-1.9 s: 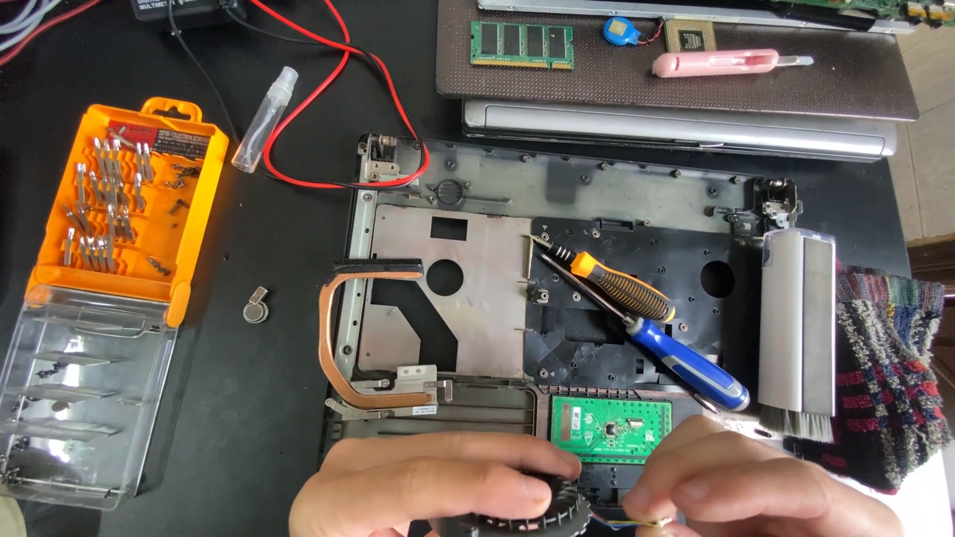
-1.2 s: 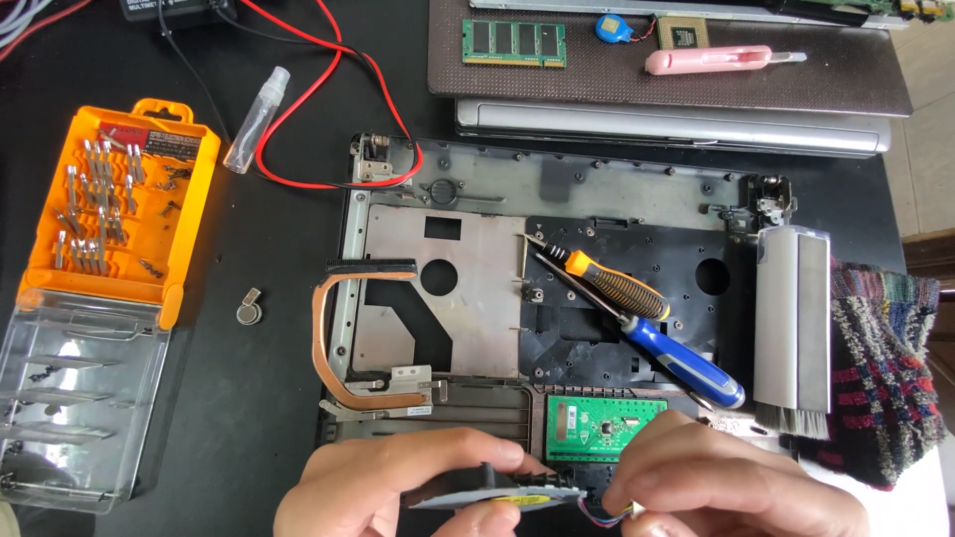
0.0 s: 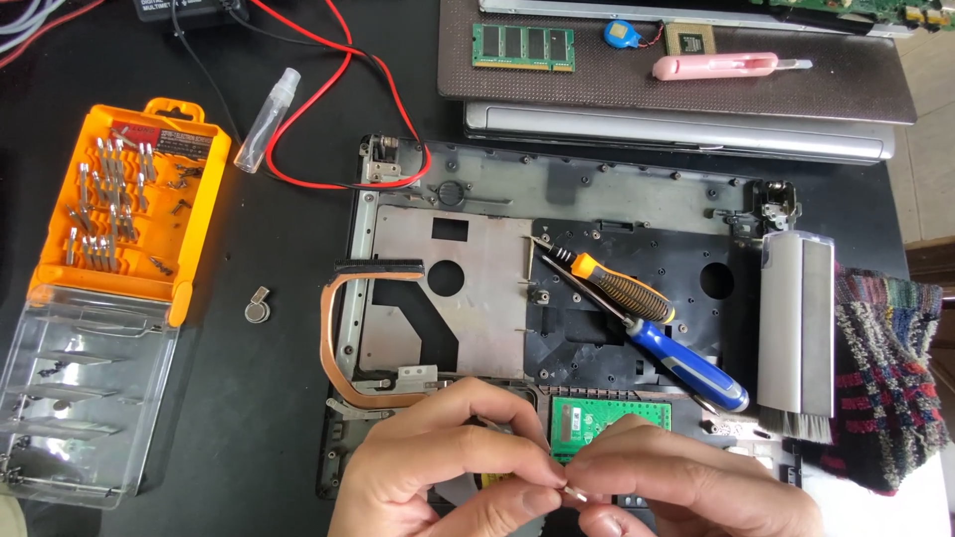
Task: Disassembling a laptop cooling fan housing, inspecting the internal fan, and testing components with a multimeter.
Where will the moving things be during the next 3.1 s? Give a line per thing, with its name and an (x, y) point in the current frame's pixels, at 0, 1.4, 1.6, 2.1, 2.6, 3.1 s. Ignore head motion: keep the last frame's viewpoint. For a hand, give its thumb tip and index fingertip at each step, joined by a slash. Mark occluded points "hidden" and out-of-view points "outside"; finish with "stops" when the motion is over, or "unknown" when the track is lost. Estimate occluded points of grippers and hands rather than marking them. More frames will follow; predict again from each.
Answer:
gray and black laptop cooling fan: (492, 480) (501, 500) (501, 500) (498, 501) (489, 492) (486, 482)
left hand: (549, 473)/(562, 479) (565, 501)/(573, 502) (562, 499)/(569, 507) (569, 507)/(570, 501) (554, 479)/(557, 492) (532, 472)/(538, 486)
right hand: (582, 517)/(563, 476) (575, 536)/(555, 513) outside/(563, 524) (589, 517)/(570, 504) (570, 497)/(560, 491) (568, 472)/(563, 466)

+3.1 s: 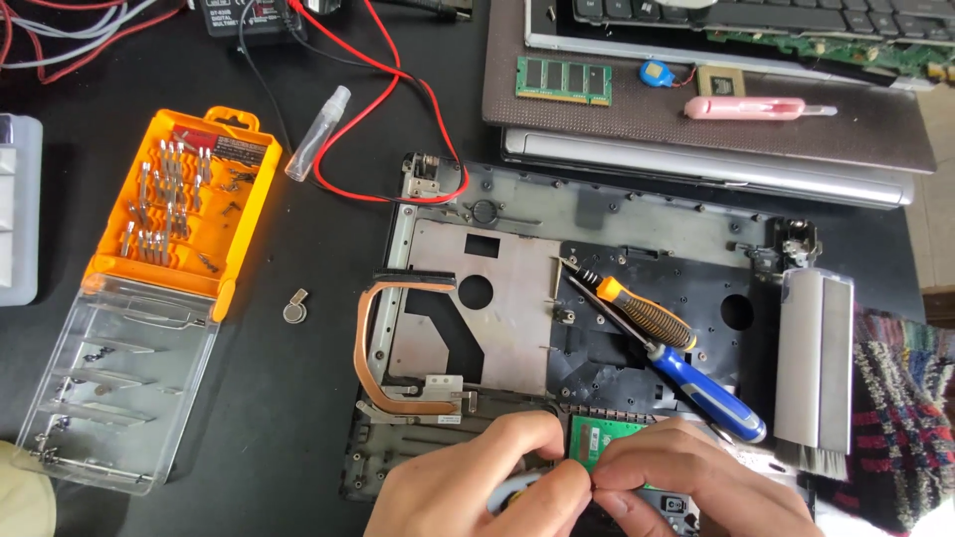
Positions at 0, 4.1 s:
gray and black laptop cooling fan: (515, 491) (487, 492)
left hand: (561, 483)/(566, 497) (469, 515)/(466, 441)
right hand: (594, 486)/(589, 480) outside

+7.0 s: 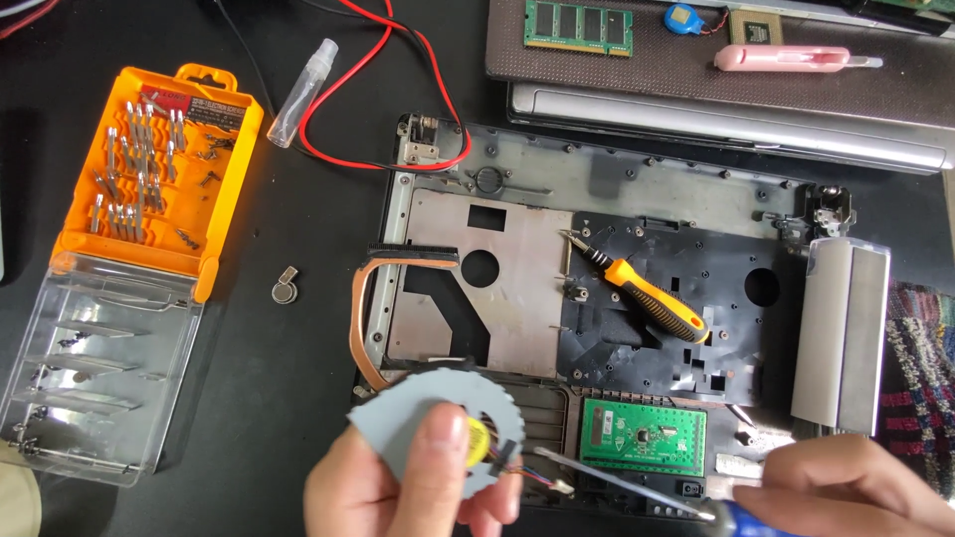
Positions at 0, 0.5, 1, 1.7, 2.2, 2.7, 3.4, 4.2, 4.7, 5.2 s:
gray and black laptop cooling fan: (442, 434) (449, 435) (466, 458) (445, 416) (441, 408) (451, 418) (461, 428) (442, 404) (455, 423) (451, 409)
blue-handled screwdriver: (721, 519) (704, 518) (702, 520) (679, 496) (685, 491) (687, 496) (686, 510) (673, 490) (687, 498) (673, 484)
left hand: (444, 404)/(486, 440) (463, 410)/(504, 458) (491, 438)/(497, 428) (455, 392)/(494, 424) (447, 384)/(492, 415) (466, 396)/(497, 414) (484, 410)/(511, 426) (451, 384)/(490, 406) (468, 408)/(513, 433) (466, 394)/(505, 400)
right hand: (757, 491)/(811, 533) (730, 486)/outside (765, 523)/outside (678, 477)/(743, 530) (691, 485)/(738, 521) (687, 473)/(753, 521) (718, 489)/outside (680, 470)/(715, 521) (699, 497)/(725, 534) (683, 483)/(702, 514)

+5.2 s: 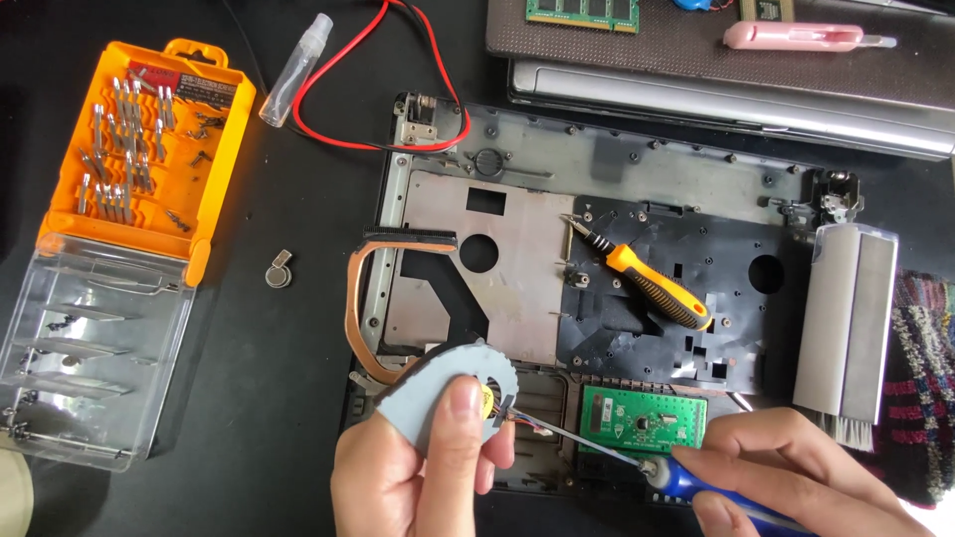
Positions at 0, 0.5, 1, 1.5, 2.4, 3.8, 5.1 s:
gray and black laptop cooling fan: (448, 400) (440, 388) (438, 391) (443, 394) (422, 408) (429, 423) (447, 430)
blue-handled screwdriver: (671, 476) (667, 481) (692, 482) (674, 480) (659, 502) (667, 504) (672, 505)
left hand: (463, 385)/(503, 390) (450, 374)/(487, 392) (448, 373)/(484, 384) (459, 380)/(494, 385) (428, 392)/(485, 419) (434, 408)/(486, 426) (462, 414)/(506, 434)
right hand: (682, 475)/(701, 506) (669, 472)/(716, 511) (679, 484)/(721, 515) (679, 486)/(713, 518) (675, 487)/(674, 504) (684, 489)/(722, 535) (694, 489)/outside

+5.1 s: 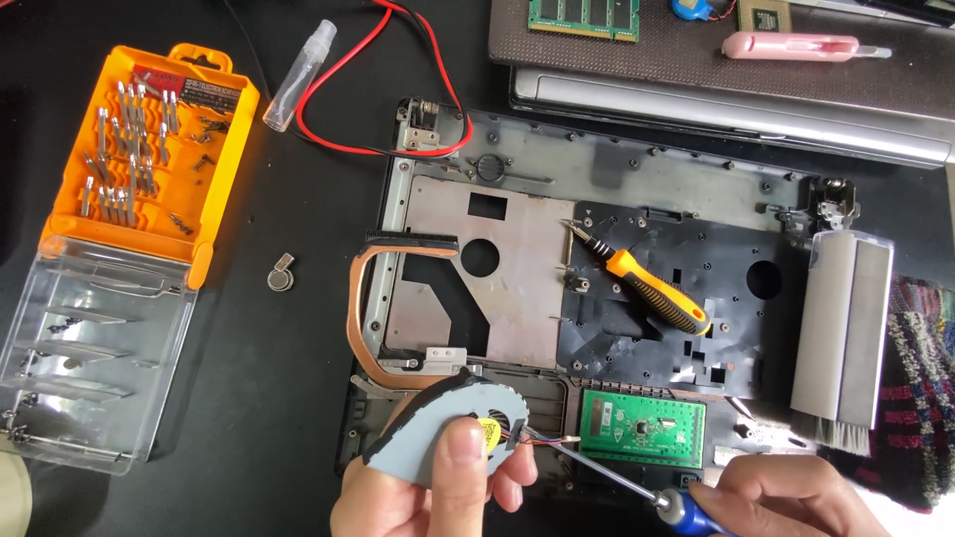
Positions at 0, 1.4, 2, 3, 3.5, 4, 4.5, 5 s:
gray and black laptop cooling fan: (452, 431) (461, 413) (454, 412) (454, 441) (514, 433) stops
blue-handled screwdriver: (673, 507) (685, 414) (766, 421) (689, 356) stops
orange and black precision screwdriver: (640, 280) (640, 280) (640, 280) (709, 339) (734, 417) (727, 394) (728, 391) (716, 405)
left hand: (467, 415)/(511, 435) (473, 409)/(507, 383) (508, 400)/(477, 390) (467, 354)/(463, 360) (529, 372)/(538, 374) (532, 401)/(552, 400) (535, 407)/(551, 407) (540, 411)/(550, 402)
right hand: (695, 491)/outside (689, 441)/(712, 396) (868, 404)/(795, 386) (647, 340)/(699, 280) (691, 362)/(699, 333) (722, 390)/(687, 381) (722, 384)/(684, 372) (684, 371)/(683, 398)

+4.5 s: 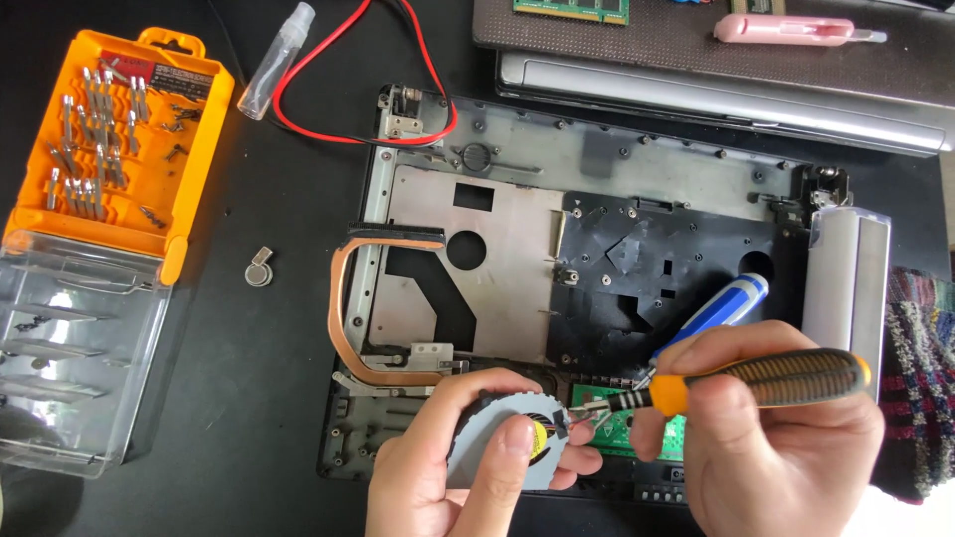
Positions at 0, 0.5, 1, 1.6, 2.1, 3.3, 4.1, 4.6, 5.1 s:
gray and black laptop cooling fan: (506, 442) (502, 439) (503, 444) (501, 441) (499, 437) (489, 430) stops
orange and black precision screwdriver: (722, 389) (709, 404) (705, 420) (690, 425) (682, 414) (664, 416) (667, 401) stops
left hand: (524, 407)/(542, 405) (529, 411)/(540, 401) (530, 414)/(548, 406) (523, 411)/(544, 404) (521, 405)/(542, 400) (506, 401)/(530, 391) stops
right hand: (716, 382)/(677, 369) (677, 369)/(676, 395) (681, 382)/(693, 409) (685, 377)/(693, 418) (684, 363)/(683, 398) (663, 390)/(653, 401) (679, 371)/(666, 387) (680, 383)/(656, 388) (693, 380)/(669, 384)

